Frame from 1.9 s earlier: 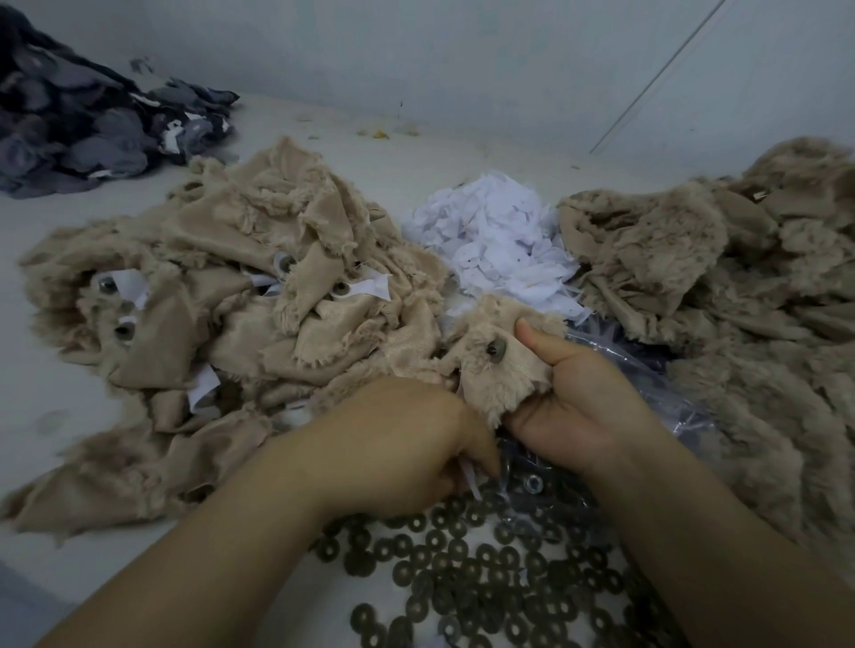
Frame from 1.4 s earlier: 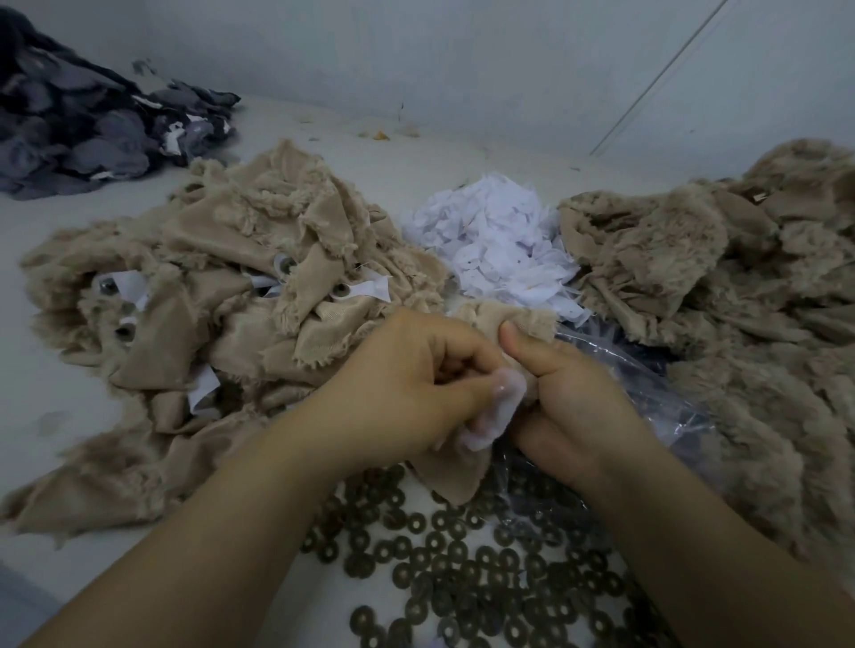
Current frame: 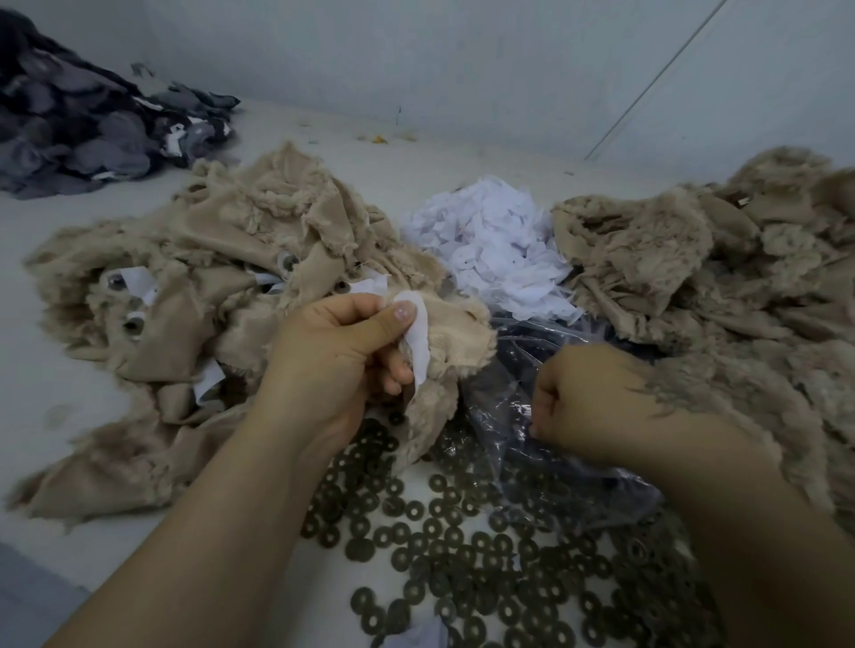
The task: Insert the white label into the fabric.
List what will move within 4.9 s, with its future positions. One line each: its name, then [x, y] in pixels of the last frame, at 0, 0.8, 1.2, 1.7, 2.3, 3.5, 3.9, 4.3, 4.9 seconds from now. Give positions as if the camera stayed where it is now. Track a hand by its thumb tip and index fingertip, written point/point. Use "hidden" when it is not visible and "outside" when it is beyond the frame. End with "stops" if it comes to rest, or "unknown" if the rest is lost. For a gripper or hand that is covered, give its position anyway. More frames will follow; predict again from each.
tan plush fabric piece: [444, 358] [442, 366] [460, 381] [465, 382] [464, 377] [475, 383] stops
white label strip: [415, 341] [413, 352] [435, 368] [439, 372] [436, 365] [454, 382] stops
left hand: [409, 306]/[410, 323] [406, 326]/[410, 338] [429, 340]/[427, 351] [434, 347]/[430, 352] [436, 336]/[431, 343] [451, 350]/[442, 348] stops
right hand: [542, 413]/[544, 418] [503, 394]/[496, 401] [498, 397]/[502, 400] [503, 388]/[524, 398] [487, 400]/[470, 377] [460, 356]/[451, 337] [461, 357]/[437, 338] [469, 354]/[439, 346] [467, 346]/[444, 336]

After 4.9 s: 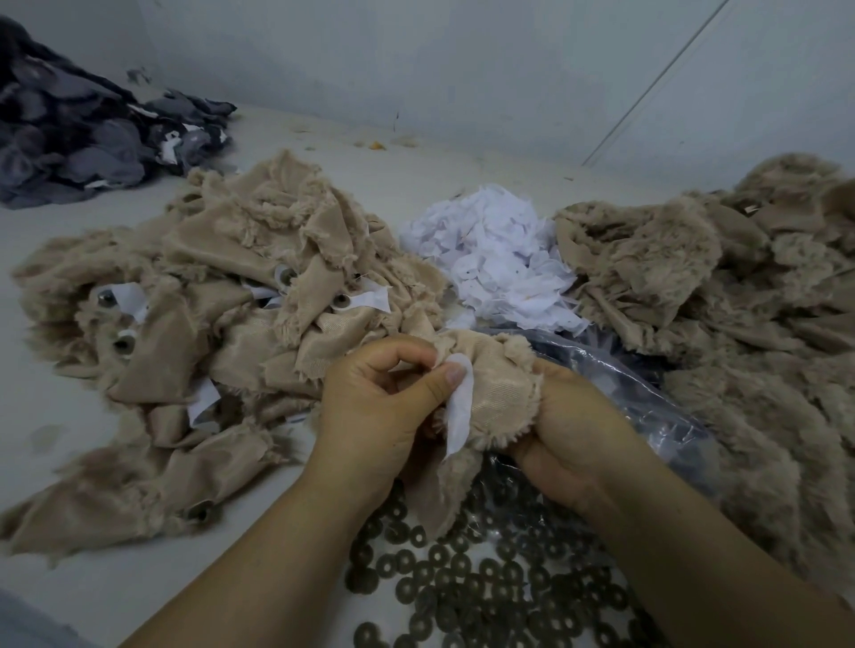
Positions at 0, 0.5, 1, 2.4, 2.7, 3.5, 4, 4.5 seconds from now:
white label strip: [458, 404] [459, 409] [452, 403] [445, 416] [459, 430] [461, 422] [453, 445] [455, 447]
left hand: [456, 367]/[448, 367] [454, 364]/[465, 357] [455, 359]/[460, 358] [453, 371]/[460, 343] [471, 386]/[470, 353] [465, 381]/[467, 359] [457, 375]/[463, 357] [458, 383]/[459, 361]
right hand: [473, 364]/[448, 352] [476, 364]/[460, 342] [471, 375]/[444, 359] [460, 377]/[443, 358] [459, 387]/[467, 352] [486, 332]/[463, 366] [478, 367]/[464, 356] [483, 370]/[470, 351]

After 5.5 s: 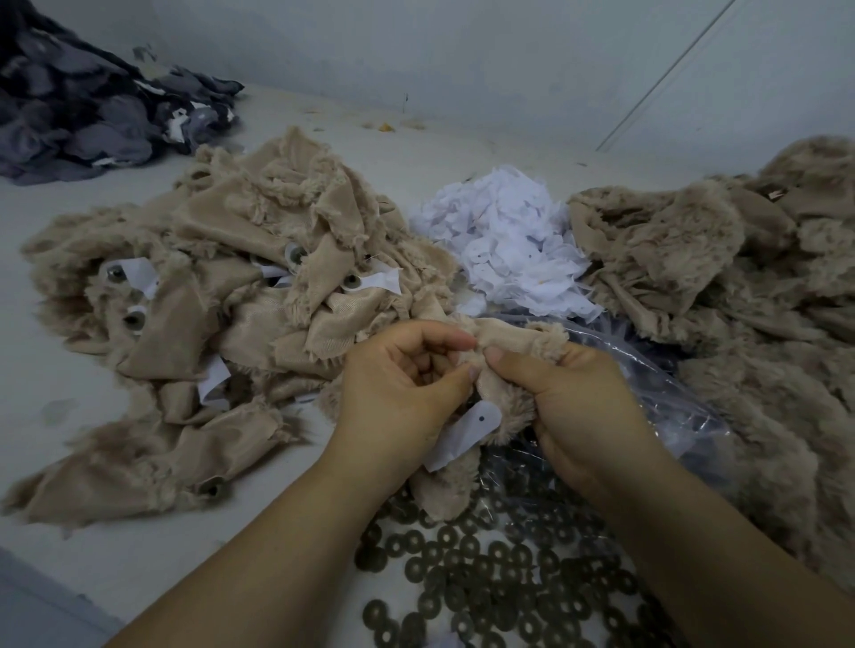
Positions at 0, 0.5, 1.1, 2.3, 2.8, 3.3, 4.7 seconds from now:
left hand: [473, 365]/[475, 343] [465, 363]/[473, 348] [483, 368]/[484, 354] [470, 361]/[481, 361] [480, 368]/[487, 364] [479, 370]/[474, 349] [475, 371]/[475, 379]
right hand: [488, 351]/[479, 338] [484, 354]/[472, 337] [489, 350]/[482, 355] [481, 357]/[485, 353] [484, 349]/[503, 364] [496, 346]/[492, 352] [474, 364]/[477, 349]

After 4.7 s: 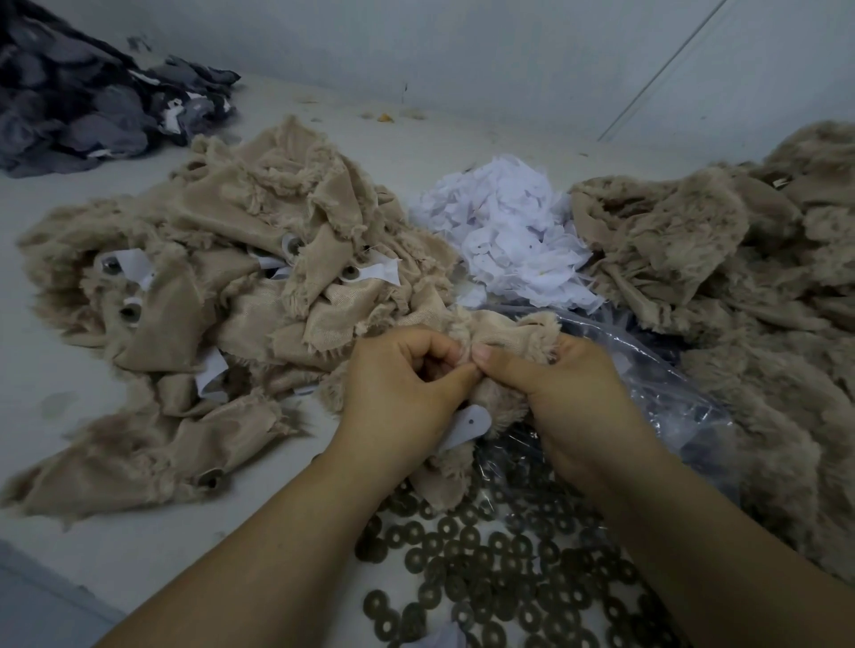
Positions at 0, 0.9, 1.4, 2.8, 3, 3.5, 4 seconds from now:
tan plush fabric piece: [492, 390] [487, 382] [484, 360] [479, 396] [481, 399] [479, 397] [460, 354]
white label strip: [465, 428] [452, 434] [485, 391] [451, 398] [454, 399] [454, 394] [475, 375]
left hand: [475, 363]/[475, 370] [448, 365]/[472, 354] [500, 390]/[489, 390] [474, 362]/[474, 353] [478, 364]/[475, 354] [466, 357]/[460, 358] [512, 514]/[513, 503]
right hand: [474, 355]/[477, 340] [487, 343]/[490, 325] [478, 347]/[485, 342] [475, 347]/[486, 355] [472, 347]/[488, 355] [474, 345]/[493, 346] [489, 347]/[540, 257]

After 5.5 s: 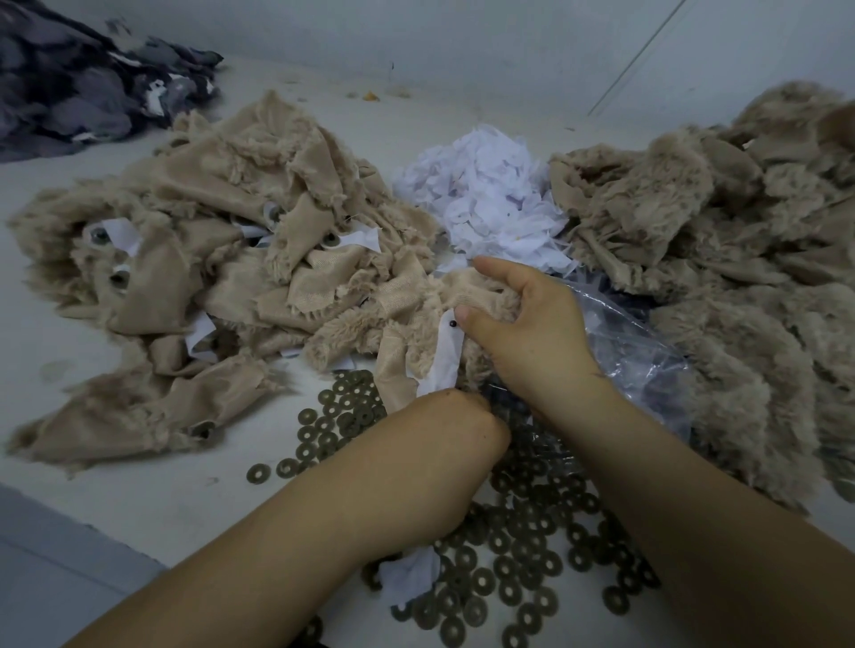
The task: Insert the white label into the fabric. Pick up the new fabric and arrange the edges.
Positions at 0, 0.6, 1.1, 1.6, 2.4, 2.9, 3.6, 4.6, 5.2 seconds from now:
tan plush fabric piece: [421, 327] [425, 317] [440, 323] [448, 325] [438, 336] [432, 340] [426, 324] [356, 92] [420, 172]
white label strip: [444, 354] [451, 335] [452, 339] [450, 350] [446, 369] [440, 379] [451, 354] hidden [370, 246]
small dark washer: hidden hidden [442, 325] hidden hidden hidden hidden hidden [372, 233]
left hand: [488, 440]/[486, 451] [471, 411]/[481, 406] [433, 333]/[443, 320] [442, 316]/[452, 315] [446, 320]/[450, 321] [452, 333]/[453, 337] [444, 315]/[446, 299] [404, 240]/[391, 260] [560, 337]/[553, 345]
right hand: [458, 305]/[476, 255] [457, 303]/[478, 258] [455, 303]/[476, 261] [456, 308]/[469, 267] [449, 302]/[450, 286] [451, 315]/[437, 300] [446, 291]/[454, 263] [457, 312]/[445, 267] [646, 321]/[637, 267]

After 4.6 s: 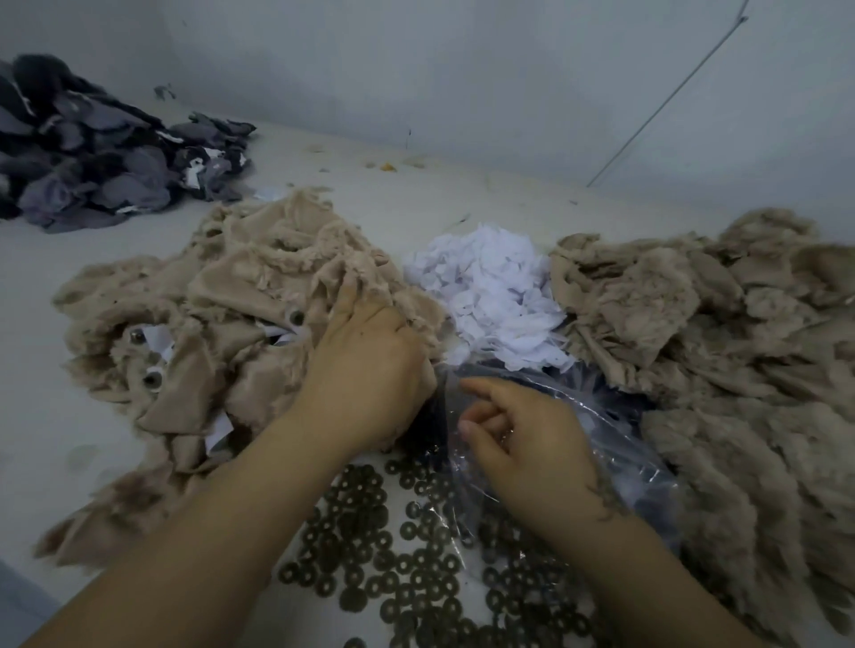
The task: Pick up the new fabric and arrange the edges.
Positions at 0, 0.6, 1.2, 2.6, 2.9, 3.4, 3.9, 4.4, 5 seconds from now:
tan plush fabric piece: [374, 301] [424, 364] stops
tan plush fabric piece: hidden [675, 386] [632, 323] [504, 410] [512, 413] [515, 395] [510, 414] [506, 415] [502, 380]
left hand: [411, 350]/[399, 364] [555, 446]/[548, 454] [558, 422]/[558, 416] [494, 393]/[485, 352] [483, 360]/[471, 345] [455, 396]/[483, 395] [480, 370]/[470, 410] [443, 370]/[461, 344] [474, 349]/[480, 367]
right hand: [458, 422]/[448, 377] [638, 427]/[631, 371] [580, 379]/[571, 371] [498, 367]/[490, 383] [542, 368]/[507, 375] [554, 365]/[527, 362] [527, 369]/[492, 382] [518, 378]/[486, 376] [572, 332]/[486, 345]

